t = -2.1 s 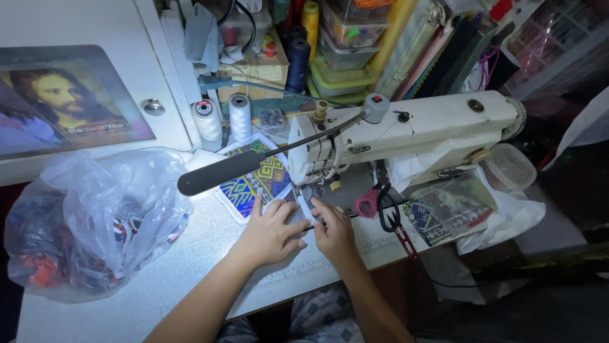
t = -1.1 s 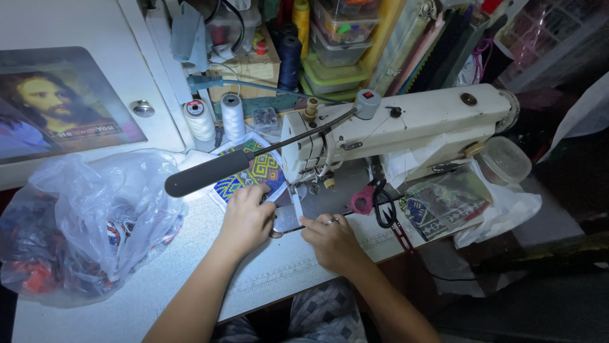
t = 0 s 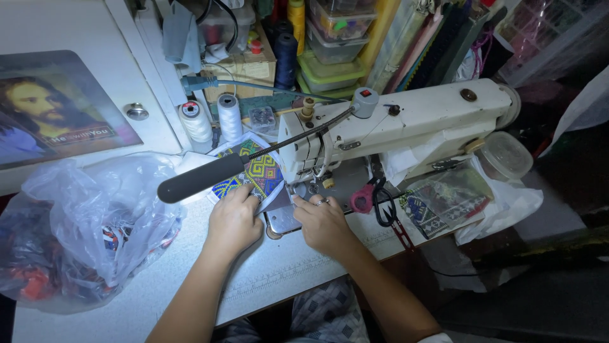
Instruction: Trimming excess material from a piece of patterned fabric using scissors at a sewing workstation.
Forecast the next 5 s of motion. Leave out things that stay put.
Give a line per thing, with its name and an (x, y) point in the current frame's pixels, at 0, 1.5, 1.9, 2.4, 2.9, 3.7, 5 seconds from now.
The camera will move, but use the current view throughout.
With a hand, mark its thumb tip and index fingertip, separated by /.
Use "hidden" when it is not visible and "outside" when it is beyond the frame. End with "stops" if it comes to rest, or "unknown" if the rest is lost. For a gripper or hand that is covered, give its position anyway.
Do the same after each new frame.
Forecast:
patterned fabric piece with white binding: (247, 173) (251, 170) (244, 235) (243, 252) (253, 256) (247, 270) (243, 274)
left hand: (251, 219)/(255, 207) (268, 202)/(258, 185) (283, 224)/(268, 220) (280, 195)/(270, 187) (269, 202)/(269, 200) (276, 203)/(269, 209) (267, 213)/(261, 221)
right hand: (305, 218)/(299, 221) (310, 216)/(301, 213) (311, 216)/(304, 214) (328, 207)/(322, 202) (530, 95)/(535, 92) (527, 102)/(522, 104) (526, 111)/(516, 120)

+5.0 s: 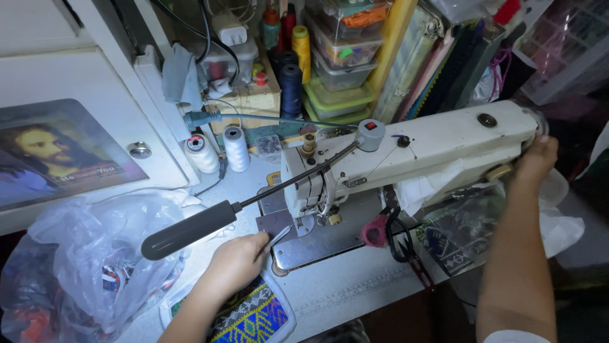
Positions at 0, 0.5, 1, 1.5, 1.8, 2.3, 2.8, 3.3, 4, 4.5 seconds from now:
patterned fabric piece with white binding: (238, 314) (240, 314) (245, 324) (252, 339) (245, 335) (241, 341) (234, 335) (230, 331) (241, 336) (241, 336)
small red thread snips: (421, 272) (421, 272) (421, 272) (384, 272) (361, 271) (321, 270) (326, 249) (330, 231) (327, 227) hidden
left hand: (264, 248)/(258, 256) (265, 266)/(253, 272) (261, 290)/(250, 290) (279, 299)/(291, 284) (270, 285)/(271, 281) (263, 281)/(264, 285) (256, 273)/(257, 276) (260, 261)/(264, 241) (297, 293)/(307, 263) (299, 290)/(300, 278)
right hand: (547, 133)/(536, 142) (531, 144)/(526, 145) (545, 128)/(547, 125) (414, 275)/(411, 257) (431, 278)/(427, 247) (323, 277)/(333, 271) (316, 253)/(320, 262) (340, 211)/(345, 201) (332, 231)/(327, 220) (310, 224)/(310, 226)

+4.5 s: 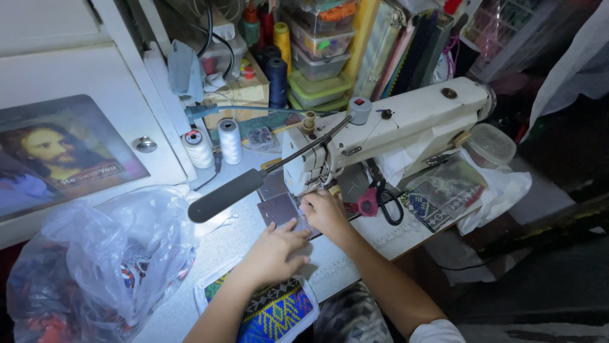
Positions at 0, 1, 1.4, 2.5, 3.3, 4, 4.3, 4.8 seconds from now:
patterned fabric piece with white binding: (262, 305) (262, 305) (262, 305) (266, 305) (261, 307) (248, 304) (247, 307) (258, 322)
small red thread snips: hidden hidden (325, 209) (355, 195) stops
left hand: (306, 261)/(304, 252) (307, 240)/(299, 213) (299, 234)/(291, 214) (285, 255)/(264, 247) (271, 242)/(275, 238) (253, 243)/(256, 245) (249, 247)/(251, 249) (243, 248)/(250, 255)
right hand: (305, 206)/(305, 208) (311, 204)/(312, 201) (309, 175)/(315, 168) (361, 283)/(365, 258) (333, 267)/(335, 250) (265, 206)/(262, 211) (269, 209)/(266, 212) (331, 210)/(332, 206)

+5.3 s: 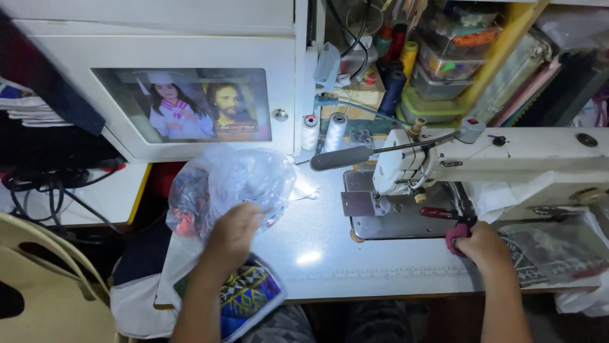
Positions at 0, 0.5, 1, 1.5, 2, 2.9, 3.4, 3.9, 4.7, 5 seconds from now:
patterned fabric piece with white binding: (236, 293) (226, 289) (226, 293) (227, 290) (224, 293) (225, 291) (227, 279) (227, 285) stops
large scissors with pink and black handles: (464, 225) (473, 232) (416, 289) (302, 238) (292, 231) (285, 229) (316, 237) (298, 248) stops
left hand: (256, 217)/(262, 218) (226, 210)/(236, 208) (239, 204)/(240, 202) (234, 202)/(236, 202) (236, 207)/(238, 206) (235, 205)/(236, 208) (239, 206)/(240, 206) (235, 203)/(236, 203) (231, 203)/(230, 201) (232, 205)/(229, 199)
right hand: (457, 245)/(468, 239) (458, 246)/(470, 242) (411, 334)/(413, 303) (319, 270)/(334, 257) (302, 264)/(319, 251) (293, 260)/(312, 251) (320, 271)/(339, 265) (307, 274)/(320, 270) (305, 267)/(323, 272) (305, 265)/(320, 270)

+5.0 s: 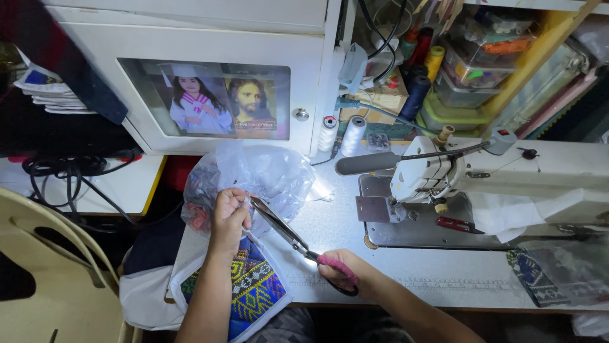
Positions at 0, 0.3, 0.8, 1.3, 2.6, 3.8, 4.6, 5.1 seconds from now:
patterned fabric piece with white binding: (236, 284) (238, 284) (236, 286) (238, 285) (352, 272) (343, 264) (346, 258) (350, 253)
large scissors with pink and black handles: (306, 251) (306, 246) (306, 239) (306, 235) (492, 238) (495, 246) stops
small red thread snips: (457, 225) (457, 225) (457, 225) (457, 225) (457, 225) (415, 243) (396, 223) (389, 217)
left hand: (246, 202)/(243, 197) (247, 207)/(243, 197) (247, 213)/(242, 195) (248, 215)/(242, 196) (354, 185)/(356, 196) (359, 267)/(374, 228) (361, 265)/(373, 229) (361, 261)/(371, 229)
right hand: (317, 269)/(331, 274) (314, 266)/(333, 270) (316, 260)/(331, 259) (313, 257)/(328, 257) (497, 265)/(501, 253) (420, 247)/(409, 236) (386, 224)/(379, 214) (381, 226)/(372, 212)

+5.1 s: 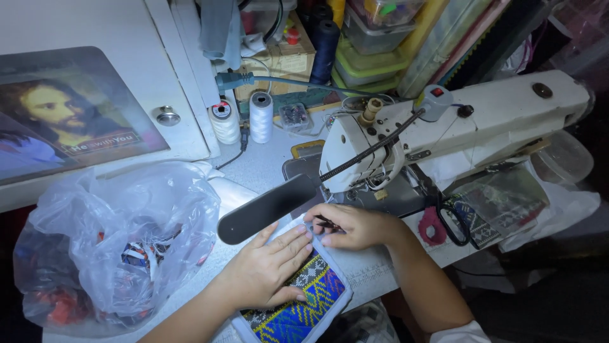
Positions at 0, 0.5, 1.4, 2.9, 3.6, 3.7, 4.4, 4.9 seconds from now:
patterned fabric piece with white binding: (293, 291) (296, 286) (298, 285) (284, 295) (284, 308) (283, 312) stops
small red thread snips: (328, 225) (324, 228) (323, 234) (406, 180) stops
left hand: (308, 297)/(310, 248) (307, 298)/(312, 255) (306, 295)/(315, 260) (282, 250)/(284, 237) (290, 240)/(293, 233) (289, 239)/(290, 239) (294, 249)/(288, 251) (292, 251)/(283, 252)
right hand: (322, 239)/(307, 222) (319, 236)/(316, 236) (319, 242)/(315, 243) (317, 225)/(320, 230) (290, 240)/(292, 246) (287, 243)/(294, 250) (296, 239)/(300, 248) (297, 238)/(301, 240)

